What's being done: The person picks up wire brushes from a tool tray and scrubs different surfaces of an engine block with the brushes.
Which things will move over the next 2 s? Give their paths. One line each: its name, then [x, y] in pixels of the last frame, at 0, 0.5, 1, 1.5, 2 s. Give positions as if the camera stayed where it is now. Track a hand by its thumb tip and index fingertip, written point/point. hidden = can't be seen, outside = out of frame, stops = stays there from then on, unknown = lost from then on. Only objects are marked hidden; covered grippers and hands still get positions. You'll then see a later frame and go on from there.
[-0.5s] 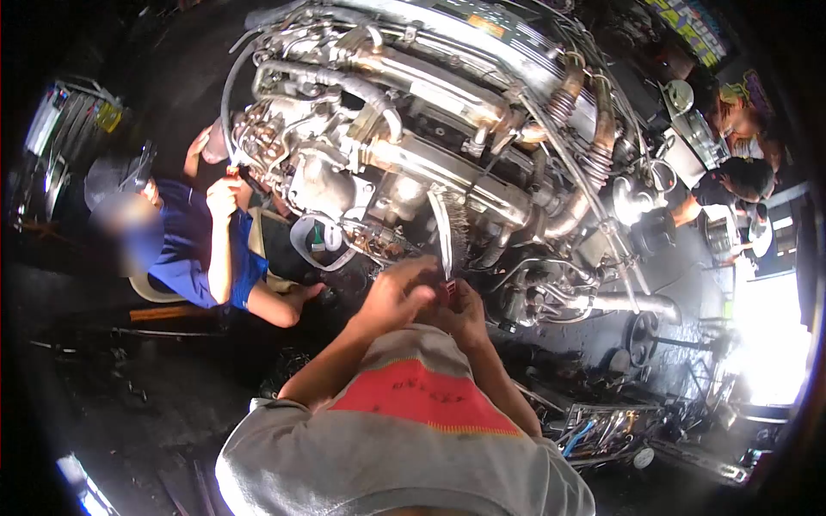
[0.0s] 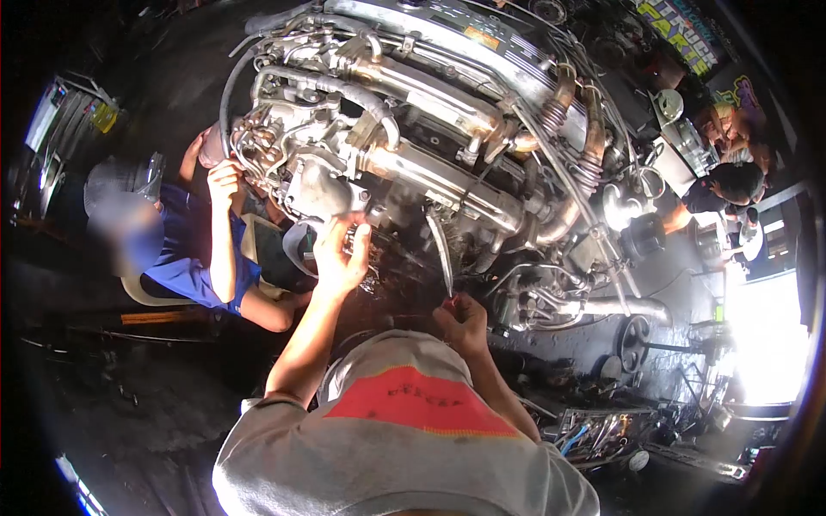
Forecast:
curved wire brush: [443, 253] [466, 256] [448, 243] [449, 258] [446, 261]
left hand: [366, 225]/[361, 214] [415, 225]/[407, 208] [421, 230]/[409, 210] [419, 229]/[408, 213] [413, 223]/[407, 214]
right hand: [437, 309]/[444, 309] [456, 304]/[459, 307] [449, 294]/[455, 292] [449, 305]/[453, 306] [450, 306]/[455, 305]

